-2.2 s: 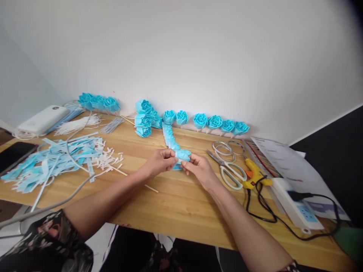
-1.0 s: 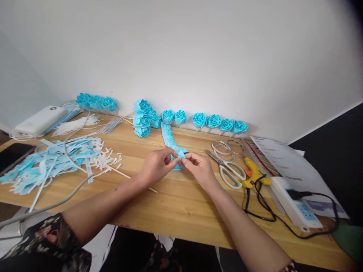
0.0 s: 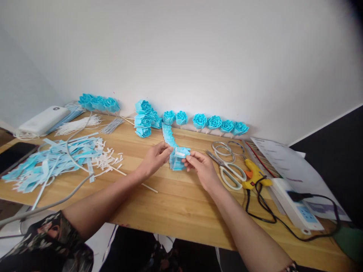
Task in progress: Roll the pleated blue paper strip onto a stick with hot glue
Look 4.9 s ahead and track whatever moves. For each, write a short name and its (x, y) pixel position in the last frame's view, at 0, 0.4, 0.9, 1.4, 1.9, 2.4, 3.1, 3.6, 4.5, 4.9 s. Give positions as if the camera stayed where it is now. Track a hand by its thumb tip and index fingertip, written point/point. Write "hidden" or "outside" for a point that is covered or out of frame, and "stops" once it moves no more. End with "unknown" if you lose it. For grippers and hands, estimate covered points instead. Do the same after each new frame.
pleated blue paper strip: (174, 149) (173, 145) (173, 145) (173, 146) (174, 156) (169, 155) (171, 158) (172, 160) (171, 180) (171, 180)
thin wooden stick: (131, 178) (131, 178) (131, 178) (131, 178) (131, 178) (131, 178) (137, 179) (147, 170) (175, 172) (175, 175)
left hand: (175, 149)/(170, 154) (177, 155)/(171, 159) (177, 160)/(176, 162) (176, 156)/(172, 158) (121, 138)/(120, 140) (87, 153)/(93, 155) (139, 177)/(136, 181) (147, 171)/(147, 174) (148, 159)/(146, 161) (147, 166)/(147, 161)
right hand: (185, 156)/(185, 160) (183, 157)/(183, 161) (182, 161)/(181, 165) (183, 158)/(183, 162) (189, 153)/(189, 158) (186, 156)/(187, 159) (185, 156)/(186, 159) (185, 186)/(187, 194) (206, 184)/(205, 191) (204, 190)/(204, 195)

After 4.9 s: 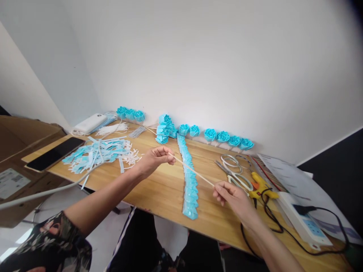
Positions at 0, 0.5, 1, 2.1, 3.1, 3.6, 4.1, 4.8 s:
pleated blue paper strip: (189, 174) (189, 174) (189, 174) (188, 166) (187, 166) (187, 166) (188, 164) (189, 162)
thin wooden stick: (192, 170) (191, 170) (163, 152) (163, 185) (164, 187) (163, 191) (163, 189) (163, 188)
left hand: (175, 158)/(173, 157) (174, 158)/(173, 157) (167, 142)/(171, 146) (175, 192)/(176, 193) (175, 193)/(175, 197) (173, 196)/(175, 198) (174, 191)/(176, 195) (174, 193)/(175, 197)
right hand: (215, 185)/(214, 193) (211, 190)/(213, 192) (200, 179)/(196, 183) (194, 174)/(192, 175) (194, 174)/(192, 175) (195, 173)/(191, 175) (207, 210)/(200, 209) (197, 207)/(188, 204)

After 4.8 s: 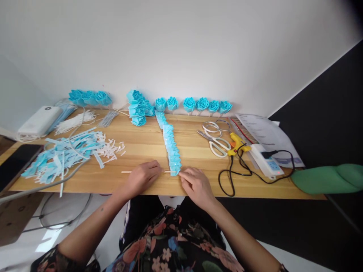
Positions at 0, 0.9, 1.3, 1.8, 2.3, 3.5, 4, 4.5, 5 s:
pleated blue paper strip: (170, 141) (169, 139) (169, 139) (169, 139) (169, 139) hidden (170, 146) (169, 138) (168, 127)
thin wooden stick: (149, 172) (146, 173) (147, 173) (147, 172) (148, 172) (151, 157) stops
yellow hot glue gun: (238, 144) (238, 144) (236, 139) (228, 130) (195, 135) (205, 125) stops
right hand: (183, 178)/(175, 178) (240, 159)/(235, 157) (229, 147)/(239, 144) (245, 141)/(243, 140) (209, 140)/(202, 145) (203, 133)/(199, 131) stops

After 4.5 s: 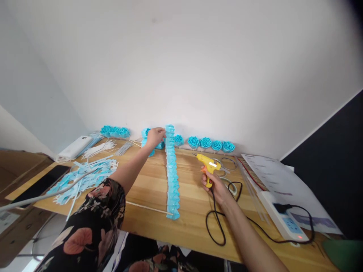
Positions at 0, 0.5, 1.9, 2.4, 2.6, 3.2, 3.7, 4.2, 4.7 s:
pleated blue paper strip: (172, 172) (172, 161) (169, 160) (171, 160) stops
left hand: (164, 133)/(166, 135) (165, 131)/(166, 133) (159, 128)/(161, 127) (159, 128)/(160, 126) (159, 126)/(160, 126) (159, 127)/(160, 124) (163, 125)/(162, 127) (170, 125)/(169, 126) (167, 126)/(167, 128)

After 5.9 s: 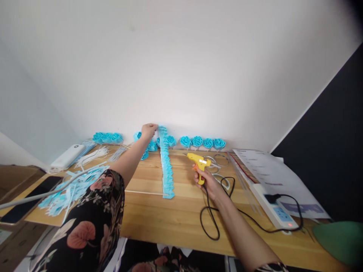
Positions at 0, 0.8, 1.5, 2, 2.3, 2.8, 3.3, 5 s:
yellow hot glue gun: (200, 162) (199, 162) (206, 164) (209, 162) (202, 166) (172, 170) (168, 176) (172, 183)
left hand: (157, 127)/(157, 128) (155, 125)/(155, 125) (161, 158)/(162, 164) (161, 167)/(161, 172) (162, 170)/(162, 173) (170, 184)/(171, 184) (172, 189)/(170, 198) (175, 196)/(166, 203)
right hand: (197, 169)/(194, 166) (196, 169)/(193, 166) (203, 166)/(199, 165) (205, 163)/(202, 161) (198, 169)/(196, 168) (170, 175)/(167, 174) (208, 189)/(206, 182) unknown

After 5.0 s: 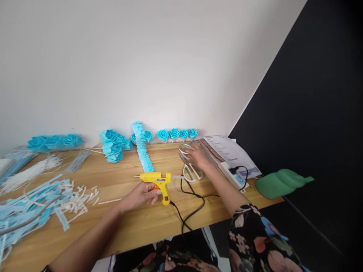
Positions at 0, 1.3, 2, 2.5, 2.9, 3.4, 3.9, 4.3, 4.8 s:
thin, nearly empty tape roll: (196, 144) (196, 144) (196, 145) (196, 144) (193, 154) stops

